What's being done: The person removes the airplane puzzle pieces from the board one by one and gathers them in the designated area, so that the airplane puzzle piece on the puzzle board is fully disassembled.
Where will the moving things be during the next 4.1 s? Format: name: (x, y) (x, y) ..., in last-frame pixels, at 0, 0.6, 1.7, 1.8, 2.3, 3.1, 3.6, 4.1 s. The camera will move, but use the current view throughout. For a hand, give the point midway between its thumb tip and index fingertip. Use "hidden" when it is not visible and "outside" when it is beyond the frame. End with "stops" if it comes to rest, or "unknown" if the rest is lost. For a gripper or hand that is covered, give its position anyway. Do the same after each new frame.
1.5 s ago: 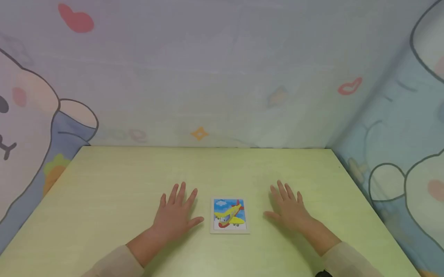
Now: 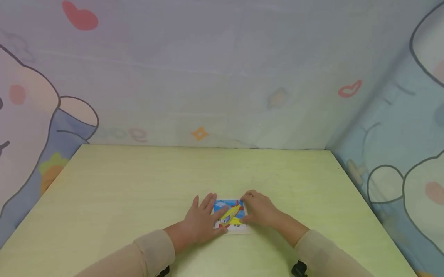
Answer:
right hand: (238, 206) (238, 206) (237, 202) (237, 202) (237, 196) stops

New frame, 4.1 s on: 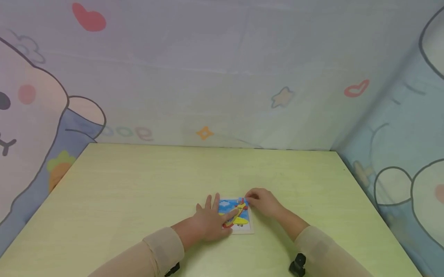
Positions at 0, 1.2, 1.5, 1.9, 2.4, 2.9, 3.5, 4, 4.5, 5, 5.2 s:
puzzle piece with red and yellow airplane tail: (242, 203) (265, 203) (275, 203) (282, 202) (296, 203) (310, 205) (314, 205) (315, 205) stops
right hand: (242, 195) (261, 195) (270, 194) (277, 194) (290, 195) (303, 196) (307, 196) (308, 196) (312, 197) (312, 195) (308, 190)

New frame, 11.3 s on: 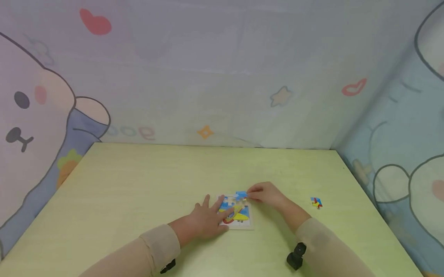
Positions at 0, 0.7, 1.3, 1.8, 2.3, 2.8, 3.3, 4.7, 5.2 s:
blue sky puzzle piece with yellow corner: (241, 195) (264, 199) (280, 197) (291, 195) (293, 200) stops
right hand: (245, 191) (266, 194) (281, 193) (290, 191) (293, 196) (294, 196) (289, 183) (226, 195) (225, 193)

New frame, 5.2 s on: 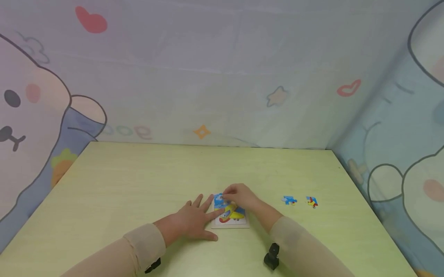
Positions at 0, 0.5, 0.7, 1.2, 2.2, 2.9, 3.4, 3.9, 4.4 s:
blue corner puzzle piece with white cloud: (220, 199) (221, 198) (227, 196) (235, 196) (254, 197) (263, 197) (263, 199) hidden hidden
right hand: (221, 192) (222, 190) (227, 189) (236, 189) (253, 189) (262, 191) (265, 185) (240, 200) (238, 204)

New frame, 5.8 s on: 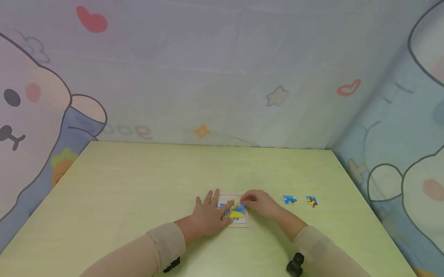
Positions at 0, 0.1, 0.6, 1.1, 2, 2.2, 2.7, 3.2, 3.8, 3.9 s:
blue puzzle piece with yellow wing section: (239, 209) (239, 209) (240, 209) (240, 208) (244, 207) (250, 207) (262, 207) (271, 208) (285, 210) (287, 210)
right hand: (239, 198) (239, 198) (240, 200) (240, 201) (244, 199) (249, 199) (261, 199) (270, 200) (283, 201) (285, 201)

